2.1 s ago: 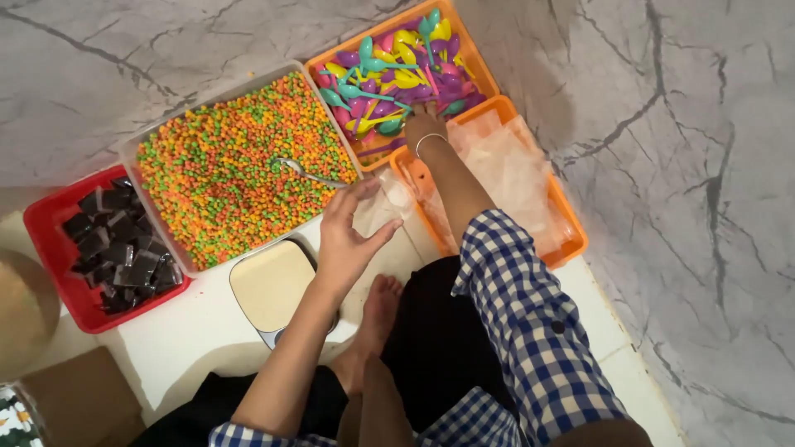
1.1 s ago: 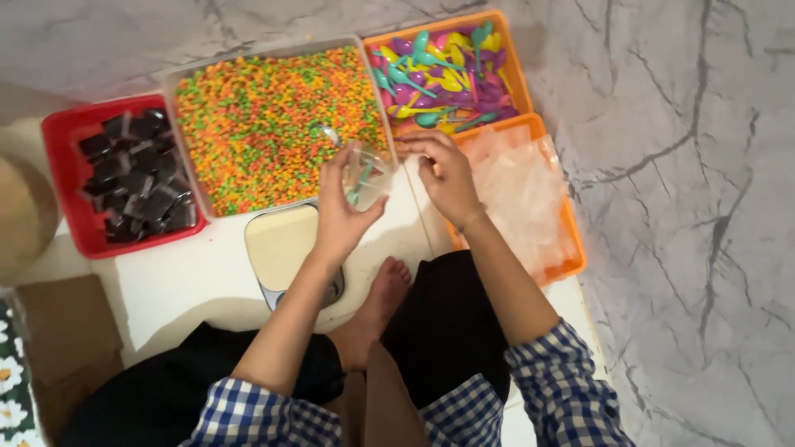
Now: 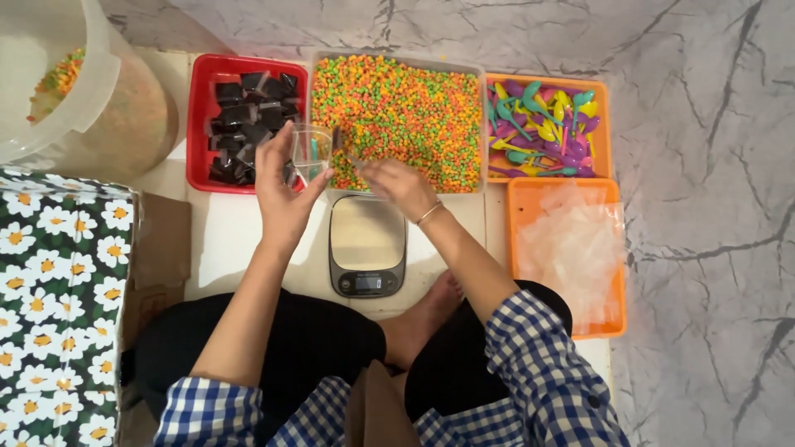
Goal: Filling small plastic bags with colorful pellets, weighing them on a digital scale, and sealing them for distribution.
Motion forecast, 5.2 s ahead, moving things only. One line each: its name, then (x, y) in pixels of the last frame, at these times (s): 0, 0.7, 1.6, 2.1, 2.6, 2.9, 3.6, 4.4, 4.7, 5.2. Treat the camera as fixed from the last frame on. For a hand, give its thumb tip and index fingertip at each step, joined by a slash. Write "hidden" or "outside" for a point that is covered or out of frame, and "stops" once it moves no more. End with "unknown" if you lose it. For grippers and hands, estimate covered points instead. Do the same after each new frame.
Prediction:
small clear plastic bag: (311, 154) (336, 148) (382, 138) (392, 140) (385, 121) (381, 122) (395, 115) (398, 133) (402, 115) (385, 120)
small teal plastic spoon: (314, 150) (334, 152) hidden hidden hidden hidden hidden hidden hidden hidden
metal spoon: (349, 151) (375, 118) (448, 152) (450, 130) (459, 135) (435, 149) (471, 117) (456, 127) (458, 103) (437, 155)
left hand: (335, 173)/(288, 123) (361, 158)/(327, 113) (383, 157)/(385, 118) (398, 158)/(393, 108) (393, 140)/(380, 100) (391, 145)/(373, 94) (410, 132)/(388, 92) (402, 153)/(387, 104) (415, 136)/(389, 90) (398, 141)/(376, 93)
right hand: (372, 182)/(359, 175) (392, 150)/(382, 136) (477, 154)/(469, 149) (501, 134)/(490, 128) (484, 136)/(476, 134) (471, 156)/(464, 151) (513, 129)/(499, 121) (507, 135)/(492, 128) (503, 126)/(492, 112) (469, 160)/(459, 155)

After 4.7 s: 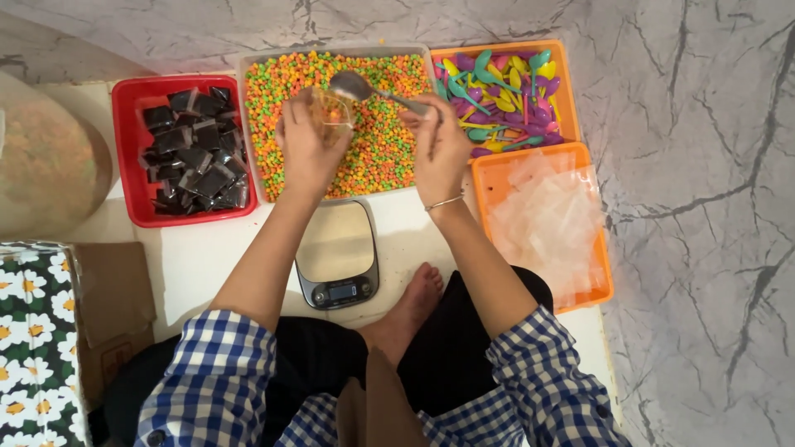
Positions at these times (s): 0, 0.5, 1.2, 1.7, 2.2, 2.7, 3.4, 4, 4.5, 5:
small clear plastic bag: (332, 113) (313, 122) (340, 115) (310, 121) (308, 125) (339, 109) (327, 118) (358, 188) (349, 238) (351, 268)
metal spoon: (376, 94) (388, 145) (388, 102) (398, 109) (389, 140) (384, 96) (395, 142) stops
left hand: (350, 133)/(311, 89) (333, 141)/(294, 96) (353, 128)/(319, 92) (324, 126)/(289, 99) (328, 139)/(282, 102) (355, 132)/(314, 92) (353, 132)/(304, 99) (343, 220)/(304, 187) (322, 279)/(319, 280) (313, 327)/(292, 321)
right hand: (430, 111)/(416, 98) (423, 145)/(412, 142) (448, 102)/(429, 99) (438, 124)/(432, 113) (428, 145)/(416, 139) (450, 107)/(432, 99) (416, 161)/(451, 139) (382, 199)/(383, 192) (375, 261)/(376, 250) (370, 283)/(369, 278)

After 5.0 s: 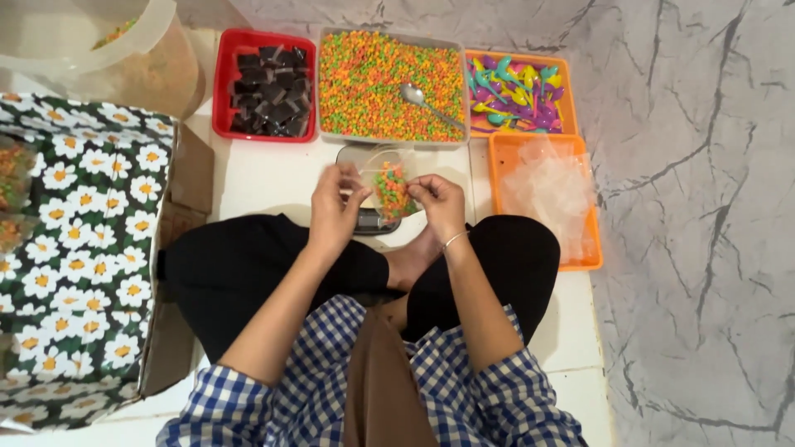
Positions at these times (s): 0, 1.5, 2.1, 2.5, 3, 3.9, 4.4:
small clear plastic bag: (390, 186) (368, 177) (368, 177) (366, 181) (311, 174) (254, 156) (258, 147)
left hand: (369, 187)/(356, 177) (302, 188)/(306, 192) (313, 186)/(316, 187) (336, 183)/(331, 183) (299, 169)/(303, 176) (279, 156)/(228, 144) (275, 146)/(223, 129)
right hand: (408, 188)/(408, 183) (510, 212)/(506, 212) (509, 213)/(503, 214) (507, 214)/(500, 216) (375, 182)/(365, 167) (300, 118)/(275, 100) (276, 105)/(255, 94)

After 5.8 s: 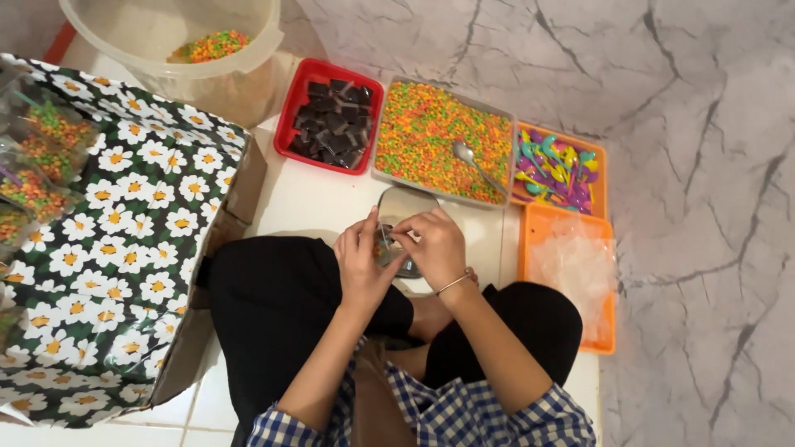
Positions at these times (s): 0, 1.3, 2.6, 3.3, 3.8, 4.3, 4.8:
small clear plastic bag: (388, 245) (447, 330) (451, 319) (443, 307) (437, 311) (436, 303) (421, 278)
small teal plastic spoon: hidden (467, 356) (494, 335) (481, 324) (477, 327) (474, 317) hidden
left hand: (406, 255)/(375, 211) (478, 341)/(466, 320) (482, 311)/(481, 291) (473, 305)/(470, 300) (468, 304)/(467, 299) (467, 296)/(465, 293) (437, 274)/(433, 270)
right hand: (391, 234)/(394, 231) (489, 326)/(497, 321) (490, 303)/(494, 293) (480, 308)/(482, 297) (477, 308)/(478, 300) (469, 301)/(472, 292) (455, 276)/(458, 270)

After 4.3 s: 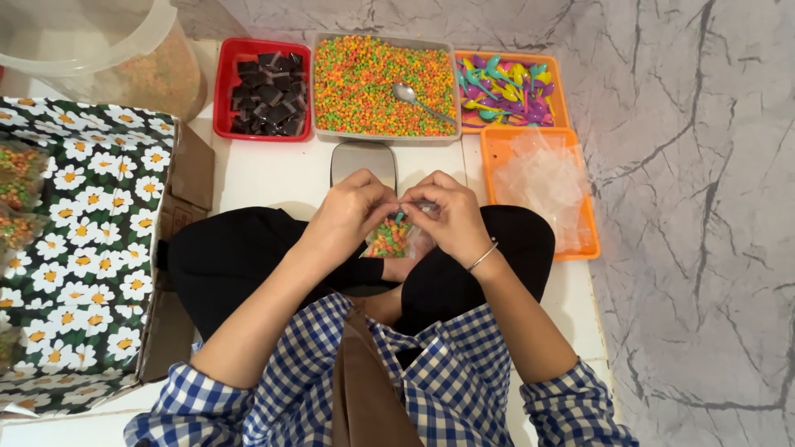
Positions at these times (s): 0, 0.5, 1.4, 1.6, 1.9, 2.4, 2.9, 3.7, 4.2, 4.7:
small clear plastic bag: (393, 233) (377, 213) (33, 289) (25, 296) (19, 309) (12, 320) (38, 309) (38, 309) hidden hidden
small teal plastic spoon: (399, 219) hidden hidden hidden hidden outside outside hidden hidden hidden
left hand: (396, 205)/(394, 203) (361, 190)/(356, 187) outside outside (22, 318)/(6, 281) (37, 373)/(14, 299) (58, 289)/(35, 246) (200, 205)/(189, 206) (174, 167)/(156, 169) (330, 238)/(323, 237)
right hand: (401, 211)/(401, 201) (382, 191)/(384, 184) (288, 254)/(303, 272) (285, 245)/(304, 264) (281, 244)/(301, 263) (282, 227)/(303, 246) (279, 232)/(299, 250) (374, 266)/(373, 273) (588, 210)/(578, 209) (576, 204)/(582, 199)

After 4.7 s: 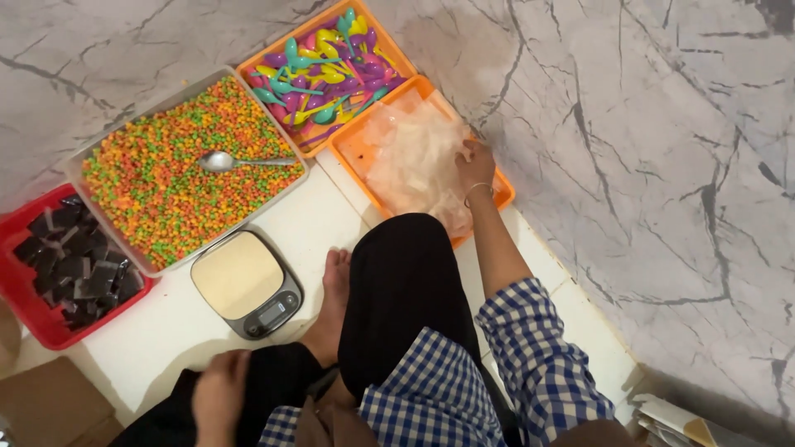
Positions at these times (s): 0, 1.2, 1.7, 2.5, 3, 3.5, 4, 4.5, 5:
small clear plastic bag: hidden (411, 121) (358, 257) (336, 324) (348, 347) (310, 257) (297, 198) (302, 195) (293, 204)
left hand: (246, 356)/(240, 355) (270, 330)/(268, 332) (407, 273)/(296, 225) (344, 340)/(298, 300) (366, 405)/(314, 320) (330, 274)/(299, 235) (310, 210)/(286, 182) (317, 205)/(289, 176) (313, 209)/(280, 183)
right hand: (460, 153)/(464, 141) (431, 117)/(430, 114) (370, 269)/(377, 271) (334, 344)/(326, 315) (362, 331)/(360, 334) (364, 213)/(355, 209) (330, 145)/(320, 138) (317, 134)/(316, 139) (301, 121)/(299, 116)

